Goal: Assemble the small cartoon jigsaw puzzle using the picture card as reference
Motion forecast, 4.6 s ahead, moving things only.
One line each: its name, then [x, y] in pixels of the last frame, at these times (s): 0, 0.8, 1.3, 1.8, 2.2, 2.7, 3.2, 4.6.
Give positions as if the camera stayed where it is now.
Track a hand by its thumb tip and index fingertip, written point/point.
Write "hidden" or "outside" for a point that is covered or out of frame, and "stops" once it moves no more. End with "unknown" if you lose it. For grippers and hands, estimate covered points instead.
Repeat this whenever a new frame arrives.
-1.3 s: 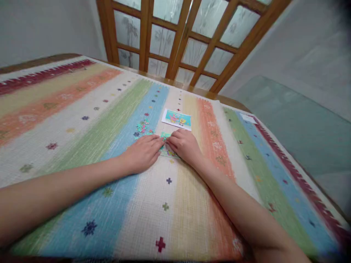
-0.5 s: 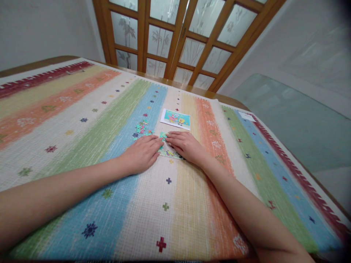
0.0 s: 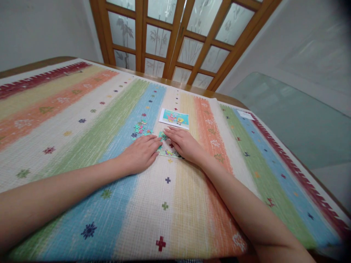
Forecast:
left hand: [158, 153]/[162, 145] [158, 153]/[161, 145] [161, 154]/[163, 142] [162, 154]/[163, 142] [145, 133]/[150, 130] [137, 132]/[139, 126] [139, 132]/[141, 129] [136, 122]/[136, 123]
right hand: [171, 141]/[162, 134] [164, 147]/[160, 139] [173, 140]/[166, 135] [170, 141]/[164, 140] [173, 140]/[164, 138] [178, 133]/[171, 129] [204, 137]/[198, 135] [199, 138]/[193, 137]

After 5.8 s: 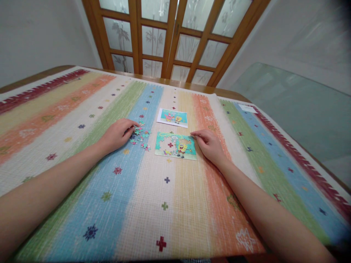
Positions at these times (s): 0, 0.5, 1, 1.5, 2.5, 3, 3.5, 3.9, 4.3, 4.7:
left hand: [135, 129]/[139, 128] [134, 128]/[138, 126] [137, 130]/[142, 118] [140, 135]/[146, 133] [137, 132]/[142, 130] [134, 133]/[139, 136] [140, 144]/[141, 140] [141, 143]/[141, 140] [142, 142]/[142, 140] [142, 134]/[140, 135]

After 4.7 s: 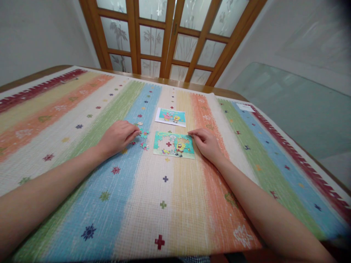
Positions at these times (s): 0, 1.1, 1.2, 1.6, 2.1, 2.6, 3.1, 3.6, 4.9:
small jigsaw puzzle piece: [139, 133] [150, 135] [150, 136] [158, 145] [169, 151] [170, 144] [172, 144] [172, 144] [168, 151]
left hand: [140, 134]/[138, 135] [147, 138]/[147, 137] [147, 140]/[146, 139] [153, 150]/[157, 150] [161, 155]/[167, 154] [166, 145]/[164, 145] [169, 144]/[166, 146] [169, 144]/[165, 146] [159, 155]/[166, 153]
right hand: [195, 136]/[188, 136] [196, 135]/[189, 134] [196, 134]/[190, 133] [171, 154]/[165, 148] [177, 155]/[169, 156] [182, 149]/[178, 148] [180, 150]/[176, 149] [180, 149]/[176, 149] [170, 151]/[169, 159]

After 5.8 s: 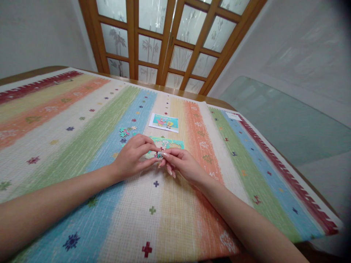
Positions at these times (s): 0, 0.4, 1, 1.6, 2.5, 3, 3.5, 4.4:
left hand: [159, 158]/[160, 151] [160, 158]/[159, 150] [159, 156]/[165, 147] [159, 155]/[160, 154] [156, 165]/[163, 161] stops
right hand: [162, 154]/[161, 161] [161, 153]/[160, 160] [162, 152]/[160, 157] [165, 151]/[164, 155] [168, 149]/[169, 154] [167, 150]/[169, 155] [168, 152]/[170, 154] [172, 153]/[170, 154]

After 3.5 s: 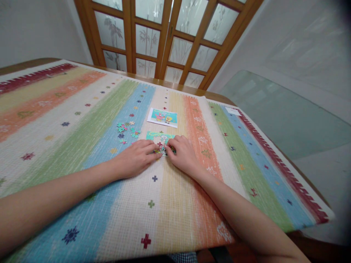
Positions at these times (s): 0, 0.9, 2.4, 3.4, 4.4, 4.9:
left hand: [155, 160]/[162, 156] [156, 160]/[162, 156] [147, 137]/[152, 134] [136, 146]/[137, 144] [134, 146]/[137, 143] [131, 144]/[132, 144]
right hand: [167, 147]/[168, 150] [170, 148]/[169, 149] [174, 149]/[167, 148] [183, 140]/[177, 139] [181, 143]/[175, 142] [181, 143]/[176, 142]

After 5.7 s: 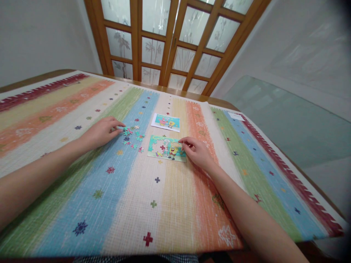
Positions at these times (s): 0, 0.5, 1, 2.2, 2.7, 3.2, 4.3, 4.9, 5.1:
left hand: [124, 131]/[125, 129] [130, 134]/[131, 131] [131, 133]/[131, 131] [128, 146]/[128, 143] [137, 140]/[138, 138] [134, 136]/[137, 132] [134, 133]/[133, 134] [128, 135]/[126, 132] [125, 135]/[125, 133]

